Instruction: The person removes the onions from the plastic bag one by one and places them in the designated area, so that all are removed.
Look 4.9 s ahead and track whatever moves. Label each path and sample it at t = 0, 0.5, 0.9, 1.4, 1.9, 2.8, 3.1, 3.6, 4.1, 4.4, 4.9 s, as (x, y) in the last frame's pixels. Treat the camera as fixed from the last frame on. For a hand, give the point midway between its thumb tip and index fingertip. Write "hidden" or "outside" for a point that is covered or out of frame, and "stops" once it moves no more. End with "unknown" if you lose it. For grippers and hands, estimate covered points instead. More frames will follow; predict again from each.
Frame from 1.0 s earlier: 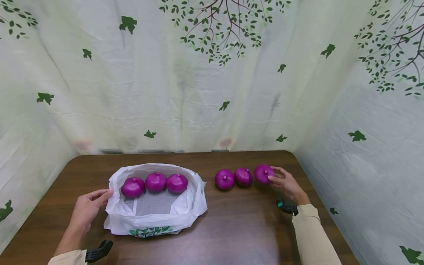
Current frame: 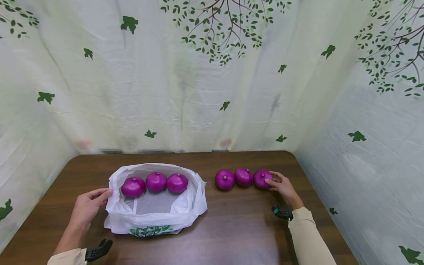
right hand: (261, 176) (262, 177) (262, 177) (263, 176) (265, 170) (223, 168) (209, 170) (189, 177) (177, 182) (174, 183) (170, 182)

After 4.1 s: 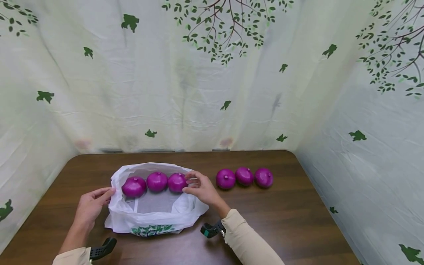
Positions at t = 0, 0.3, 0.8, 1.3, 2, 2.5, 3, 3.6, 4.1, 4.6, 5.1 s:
purple onion: (177, 183) (177, 183) (177, 183) (176, 183) (174, 189) (173, 190) (172, 191) (177, 189) (187, 190) (200, 190) (212, 192)
right hand: (179, 182) (176, 183) (171, 182) (168, 182) (167, 186) (166, 189) (164, 190) (168, 189) (179, 188) (193, 188) (205, 191)

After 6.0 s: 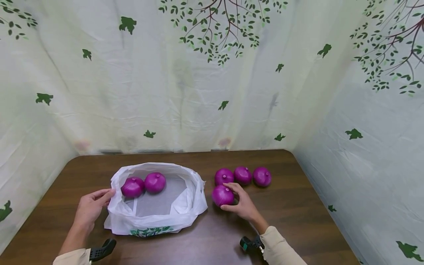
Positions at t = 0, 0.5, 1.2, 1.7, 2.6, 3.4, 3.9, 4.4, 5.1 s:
right hand: (216, 195) (217, 198) (218, 197) (218, 197) (224, 184) (178, 183) (161, 184) (154, 182) (148, 183)

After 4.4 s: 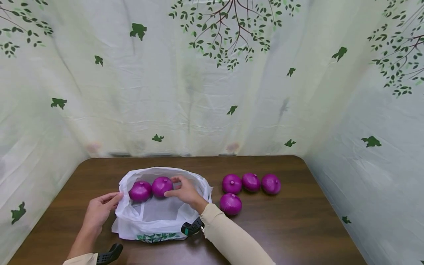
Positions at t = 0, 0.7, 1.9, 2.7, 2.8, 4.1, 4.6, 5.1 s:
purple onion: (162, 187) (162, 187) (160, 191) (167, 195) (170, 194) (207, 186) (225, 181) (238, 183)
right hand: (161, 187) (155, 187) (153, 191) (160, 194) (163, 193) (199, 184) (218, 180) (232, 181)

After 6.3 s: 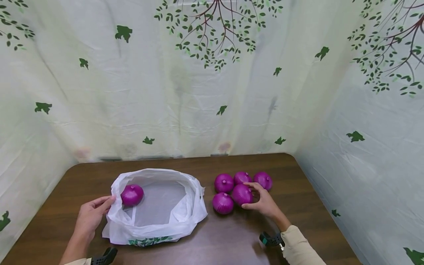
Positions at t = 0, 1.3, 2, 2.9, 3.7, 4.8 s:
right hand: (236, 194) (239, 198) (232, 189) (173, 187) (141, 193) (126, 195)

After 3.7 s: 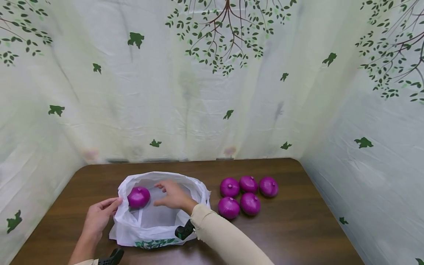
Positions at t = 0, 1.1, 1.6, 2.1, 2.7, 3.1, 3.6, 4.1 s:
purple onion: (138, 197) (138, 197) (138, 197) (142, 198) (149, 198) (155, 199) (162, 201) (175, 198)
right hand: (148, 195) (134, 197) (132, 198) (139, 198) (145, 198) (150, 199) (158, 200) (170, 198)

